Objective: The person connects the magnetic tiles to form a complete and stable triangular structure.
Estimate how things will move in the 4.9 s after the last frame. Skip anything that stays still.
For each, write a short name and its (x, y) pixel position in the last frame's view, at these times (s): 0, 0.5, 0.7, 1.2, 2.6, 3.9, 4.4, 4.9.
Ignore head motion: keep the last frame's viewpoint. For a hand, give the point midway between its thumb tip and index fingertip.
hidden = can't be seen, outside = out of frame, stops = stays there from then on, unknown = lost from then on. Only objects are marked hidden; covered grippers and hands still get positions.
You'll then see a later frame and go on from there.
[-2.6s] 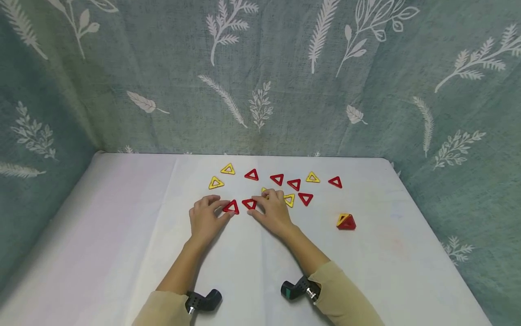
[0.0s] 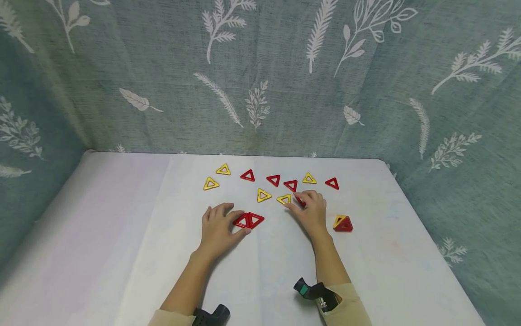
yellow triangular magnetic tile: (285, 200) (284, 201) (282, 205) (279, 209) (263, 218) (258, 217) (257, 217) (255, 215)
yellow triangular magnetic tile: (263, 196) (263, 196) (263, 196) (263, 196) (263, 196) (263, 195) (269, 196) (274, 201)
right hand: (281, 199) (278, 201) (277, 204) (275, 209) (260, 217) (254, 194) (259, 195) (263, 200)

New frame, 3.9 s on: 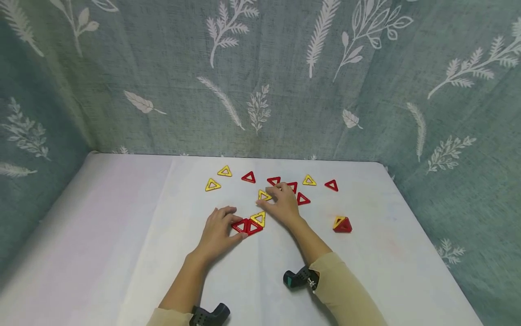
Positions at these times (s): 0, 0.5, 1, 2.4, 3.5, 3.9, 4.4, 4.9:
red triangular magnetic tile: (241, 226) (240, 227) (239, 225) (242, 227) (246, 229) (246, 228) (240, 239) (238, 240)
yellow triangular magnetic tile: (259, 218) (258, 218) (256, 215) (254, 213) (252, 212) (251, 211) (242, 217) (241, 218)
yellow triangular magnetic tile: (264, 197) (270, 197) (274, 202) (269, 223) (265, 226) (265, 225) (258, 230) (256, 231)
right hand: (255, 195) (259, 196) (264, 201) (259, 223) (258, 225) (258, 224) (253, 228) (252, 230)

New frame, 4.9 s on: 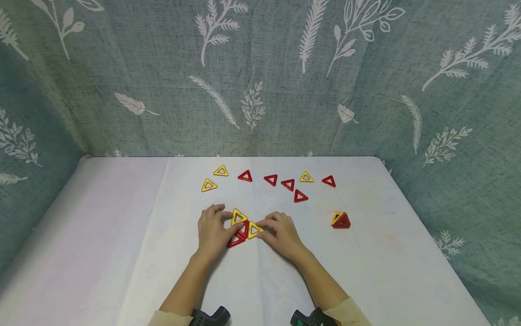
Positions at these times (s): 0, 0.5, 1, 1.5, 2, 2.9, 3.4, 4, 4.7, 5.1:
red triangular magnetic tile: (236, 240) (239, 245) (245, 242) (248, 243) (249, 243) (248, 243) (249, 243) (261, 236) (264, 230) (262, 228)
yellow triangular magnetic tile: (239, 217) (236, 222) (237, 221) (238, 224) (240, 225) (245, 224) (244, 225) (250, 228) stops
left hand: (230, 220) (229, 228) (231, 227) (232, 232) (233, 231) (237, 229) stops
right hand: (250, 229) (250, 229) (253, 225) (253, 222) (251, 225) (248, 227) (246, 229) (252, 223) (254, 230) (261, 228)

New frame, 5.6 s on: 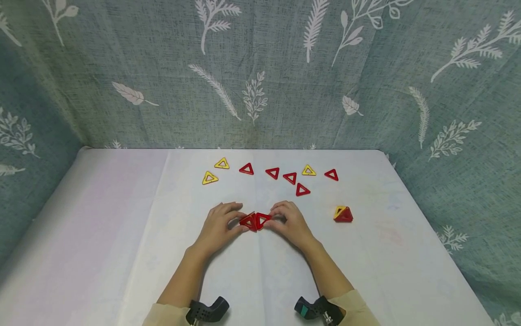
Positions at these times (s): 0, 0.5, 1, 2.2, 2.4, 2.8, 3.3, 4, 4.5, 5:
red triangular magnetic tile: (262, 220) (254, 223) (254, 224) (286, 229) (295, 231) (315, 235) (341, 239) (353, 240) (350, 235) (350, 235)
red triangular magnetic tile: (249, 223) (251, 224) (252, 225) (284, 229) (292, 231) (313, 235) (339, 239) (351, 240) (349, 235) (349, 235)
yellow triangular magnetic tile: (247, 220) (251, 221) (251, 222) (282, 227) (291, 228) (312, 233) (338, 237) (350, 238) stops
yellow triangular magnetic tile: (252, 216) (257, 219) (258, 219) (287, 226) (296, 226) (316, 231) (342, 235) (355, 235) stops
left hand: (241, 222) (242, 223) (241, 225) (272, 233) (280, 234) (301, 238) (325, 241) (335, 244) (318, 238) (299, 217)
right hand: (261, 220) (252, 222) (250, 224) (282, 230) (291, 232) (313, 238) (338, 241) (356, 241) (353, 239) (332, 224)

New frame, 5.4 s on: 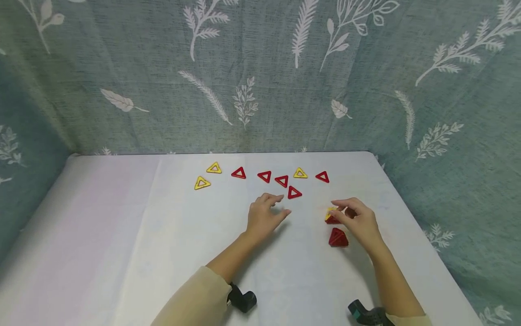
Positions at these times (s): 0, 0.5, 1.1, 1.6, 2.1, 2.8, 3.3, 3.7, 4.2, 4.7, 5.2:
red triangular magnetic tile: (294, 193) (294, 193) (294, 193) (292, 198) (290, 200) (283, 206) (280, 207) (276, 209) (273, 212) (269, 212) (264, 210)
red triangular magnetic tile: (322, 177) (322, 177) (323, 176) (323, 176) (321, 180) (314, 188) (307, 194) (296, 200) (287, 209) (281, 211) (275, 211)
left hand: (280, 203) (284, 194) (287, 189) (285, 195) (283, 198) (278, 204) (274, 206) (270, 207) (267, 209) stops
right hand: (324, 207) (318, 184) (322, 174) (317, 173) (314, 179) (306, 187) (298, 193) (287, 199) (279, 208) (273, 210) (273, 201)

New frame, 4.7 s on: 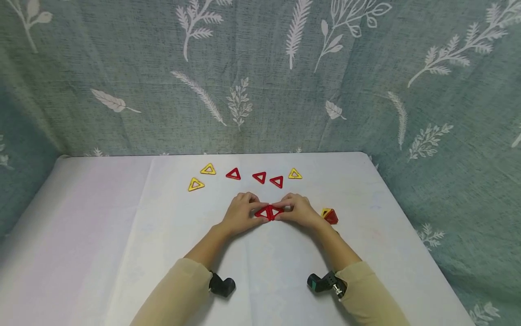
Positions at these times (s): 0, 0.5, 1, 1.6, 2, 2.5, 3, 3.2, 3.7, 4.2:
red triangular magnetic tile: (264, 213) (259, 212) (252, 214) (241, 214) (241, 215) (243, 215) (243, 215) (242, 215) (243, 218) (242, 225)
red triangular magnetic tile: (275, 212) (269, 212) (265, 213) (254, 214) (254, 215) (255, 215) (255, 216) (255, 216) (256, 220) (254, 228)
yellow triangular magnetic tile: (295, 174) (295, 174) (295, 174) (295, 174) (294, 175) (296, 176) (295, 179) (295, 181) (293, 189) (289, 199)
left hand: (261, 211) (259, 211) (252, 213) (241, 212) (239, 214) (241, 215) (240, 215) (240, 215) (241, 218) (239, 225)
right hand: (267, 211) (267, 202) (284, 181) (290, 173) (287, 173) (290, 176) (290, 179) (289, 181) (288, 190) (284, 199)

